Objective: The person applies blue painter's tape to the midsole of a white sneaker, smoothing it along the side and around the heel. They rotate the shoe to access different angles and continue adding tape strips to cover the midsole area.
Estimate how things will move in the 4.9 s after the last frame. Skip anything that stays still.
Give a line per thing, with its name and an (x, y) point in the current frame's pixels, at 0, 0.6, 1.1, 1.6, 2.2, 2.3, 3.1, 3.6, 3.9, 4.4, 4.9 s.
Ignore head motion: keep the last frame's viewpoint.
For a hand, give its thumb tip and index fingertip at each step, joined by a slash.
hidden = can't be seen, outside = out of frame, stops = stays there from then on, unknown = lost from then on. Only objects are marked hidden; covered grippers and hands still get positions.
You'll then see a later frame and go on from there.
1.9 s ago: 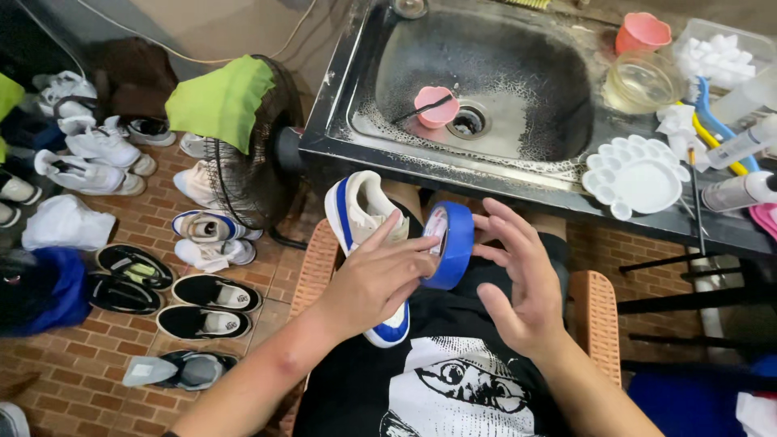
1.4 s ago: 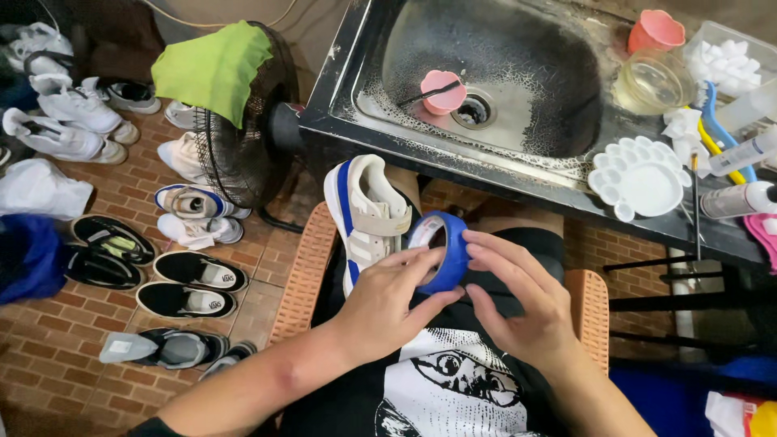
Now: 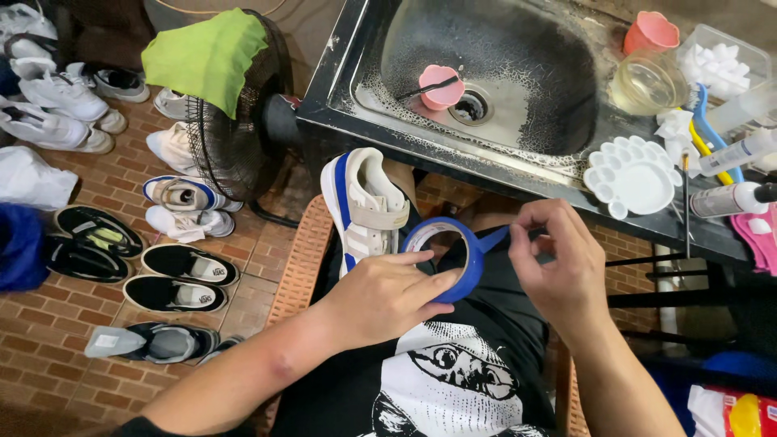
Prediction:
roll of blue painter's tape: (442, 259) (439, 265) (448, 329) (453, 311) (447, 305) (446, 302) (442, 279) (434, 277) (427, 281) (322, 134) (322, 77)
strip of blue tape: (493, 239) (492, 256) (489, 314) (497, 297) (500, 298) (500, 299) (501, 306) (519, 326) (516, 327) (510, 330) (492, 323)
left hand: (450, 300)/(464, 268) (443, 299)/(420, 309) (475, 325)/(473, 281) (465, 323)/(483, 299) (463, 310)/(469, 298) (471, 303)/(467, 301) (468, 298)/(469, 304) (458, 296)/(459, 315) (478, 305)/(465, 315) (343, 123)/(338, 128) (318, 78)/(325, 37)
right hand: (516, 227)/(519, 227) (526, 249)/(529, 255) (511, 303)/(494, 301) (522, 291)/(530, 292) (534, 293)/(535, 297) (533, 293)/(534, 297) (489, 316)/(488, 289) (489, 311)/(494, 314) (497, 313)/(491, 315) (494, 327)/(509, 331) (485, 321)/(506, 330)

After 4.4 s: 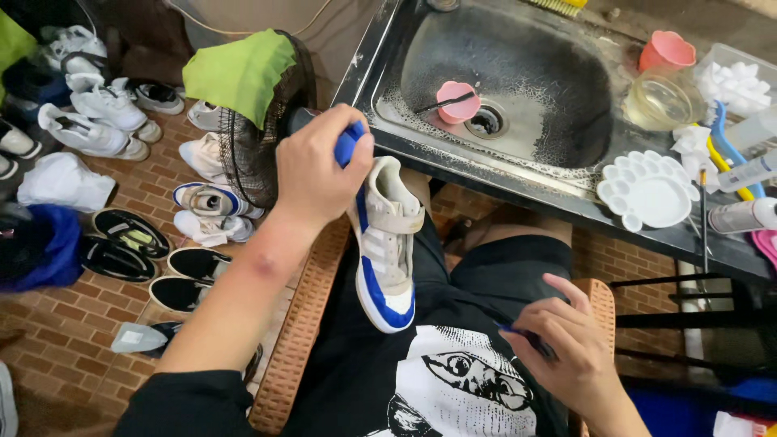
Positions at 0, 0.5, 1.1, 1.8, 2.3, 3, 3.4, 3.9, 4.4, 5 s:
roll of blue painter's tape: (347, 143) (345, 95) (339, 104) (342, 115) stops
strip of blue tape: (520, 333) (503, 328) (498, 325) (451, 349) (432, 314) (414, 308) (422, 315) (427, 312) (432, 292) (477, 298)
left hand: (367, 134)/(362, 138) (343, 95)/(351, 59) (360, 125)/(382, 73) (443, 338)/(437, 350) (413, 303)/(406, 313) (427, 308)/(411, 306) (424, 316)/(412, 311) (417, 315)/(408, 306) (409, 296)/(408, 293) (311, 210)/(326, 203)
right hand: (504, 329)/(519, 334) (496, 326)/(516, 336) (493, 326)/(510, 334) (453, 350)/(473, 354) (431, 347)/(452, 354) (430, 318)/(427, 303) (441, 314)/(432, 302) (439, 320)/(438, 308) (456, 296)/(455, 293) (475, 290)/(486, 292)

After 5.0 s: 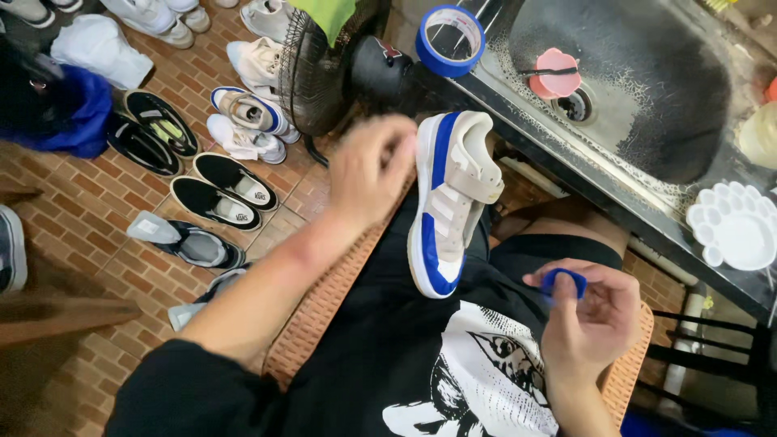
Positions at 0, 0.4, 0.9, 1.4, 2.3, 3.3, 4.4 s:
white and beige sneaker with blue tape: (452, 204) (452, 204) (504, 220) (516, 223) (452, 228) (473, 250) (487, 262)
strip of blue tape: (563, 282) (551, 301) (543, 309) (556, 292) (512, 248) (492, 254) (500, 254)
left hand: (410, 137)/(418, 135) (430, 131)/(425, 117) (496, 152)/(507, 136) (541, 172)/(539, 129) (438, 224)/(387, 164) (490, 265)/(486, 249) (494, 254)/(484, 247)
right hand: (563, 273)/(578, 278) (557, 288)/(559, 285) (553, 295)/(546, 294) (569, 294)/(565, 289) (515, 244)/(508, 237) (497, 259)/(489, 253) (518, 272)/(518, 267)

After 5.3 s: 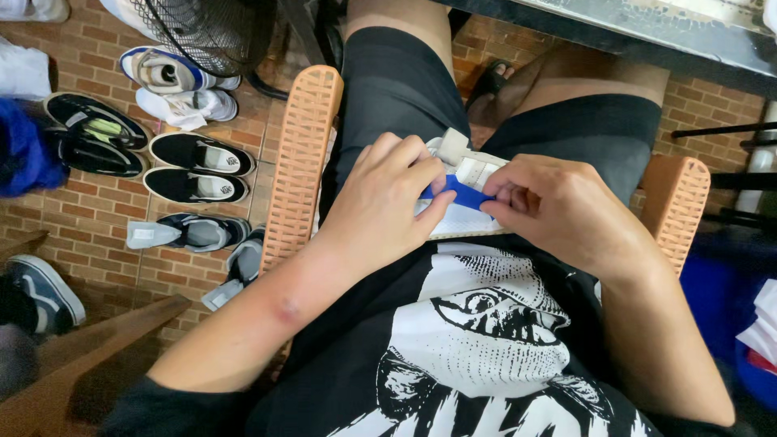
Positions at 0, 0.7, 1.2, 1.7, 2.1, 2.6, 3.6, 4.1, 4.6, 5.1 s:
white and beige sneaker with blue tape: (452, 197) (451, 196) (452, 197) (453, 198) (452, 199) (451, 201) (462, 200) (464, 200) (466, 199) (469, 196)
strip of blue tape: (463, 194) (462, 192) (464, 194) (465, 195) (464, 195) (462, 197) (471, 200) (474, 198) stops
left hand: (451, 196)/(431, 194) (450, 195)/(432, 195) (448, 196)/(433, 194) (448, 198)/(433, 195) (447, 200)/(433, 197) (444, 201)/(432, 197) (465, 209)/(432, 195) (475, 212)/(439, 184) stops
right hand: (486, 209)/(493, 201) (486, 209)/(495, 197) (487, 209)/(494, 200) (488, 209)/(496, 204) (472, 208)/(487, 185) (471, 210)/(483, 179) (500, 226)/(500, 191) (495, 218)/(505, 201) (501, 214)/(504, 193) (498, 214)/(497, 184)

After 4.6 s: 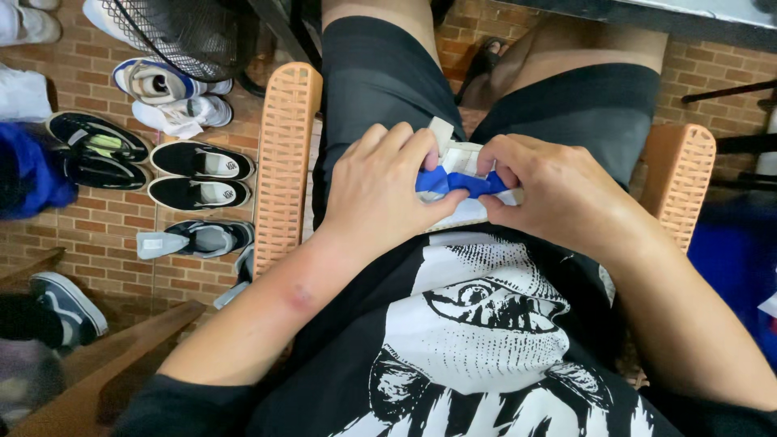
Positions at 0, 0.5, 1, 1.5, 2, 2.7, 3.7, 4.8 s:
white and beige sneaker with blue tape: (452, 188) (454, 185) (451, 185) (441, 184) (439, 183) (466, 194) (457, 191) (544, 124)
strip of blue tape: (461, 183) (463, 184) (459, 185) (455, 182) (456, 181) (496, 178) (487, 177) (503, 167)
left hand: (460, 197)/(423, 173) (463, 197)/(424, 174) (463, 194)/(433, 178) (463, 189)/(453, 150) (463, 186)/(468, 153) (488, 188)/(480, 183) (483, 193)/(481, 180) (596, 163)/(591, 22)
right hand: (489, 201)/(490, 179) (486, 202)/(482, 170) (494, 197)/(491, 191) (495, 191)/(495, 194) (487, 198)/(494, 190) (530, 173)/(530, 159) (509, 194)/(519, 188) outside

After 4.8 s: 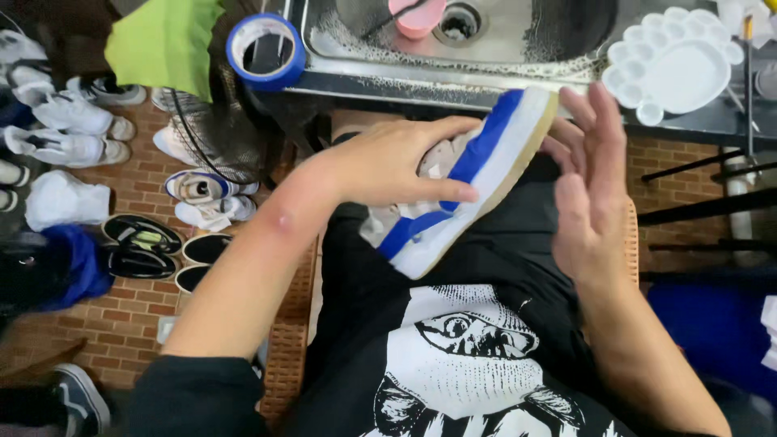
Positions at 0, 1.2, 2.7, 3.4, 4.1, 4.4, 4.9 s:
white and beige sneaker with blue tape: (459, 183) (454, 200) (401, 222) stops
strip of blue tape: (439, 211) (477, 231) (451, 236) (450, 240) (456, 242) stops
left hand: (481, 199)/(481, 128) (444, 215)/(417, 147) (422, 259)/(339, 190) (414, 252)/(341, 189) (420, 256)/(345, 192) (414, 256)/(338, 196) (413, 262)/(339, 192)
right hand: (573, 174)/(598, 89) (540, 230)/(560, 196) (458, 277)/(450, 270) (465, 296)/(442, 284) (459, 284)/(480, 274) (455, 275)/(457, 273) (448, 278)/(489, 259)

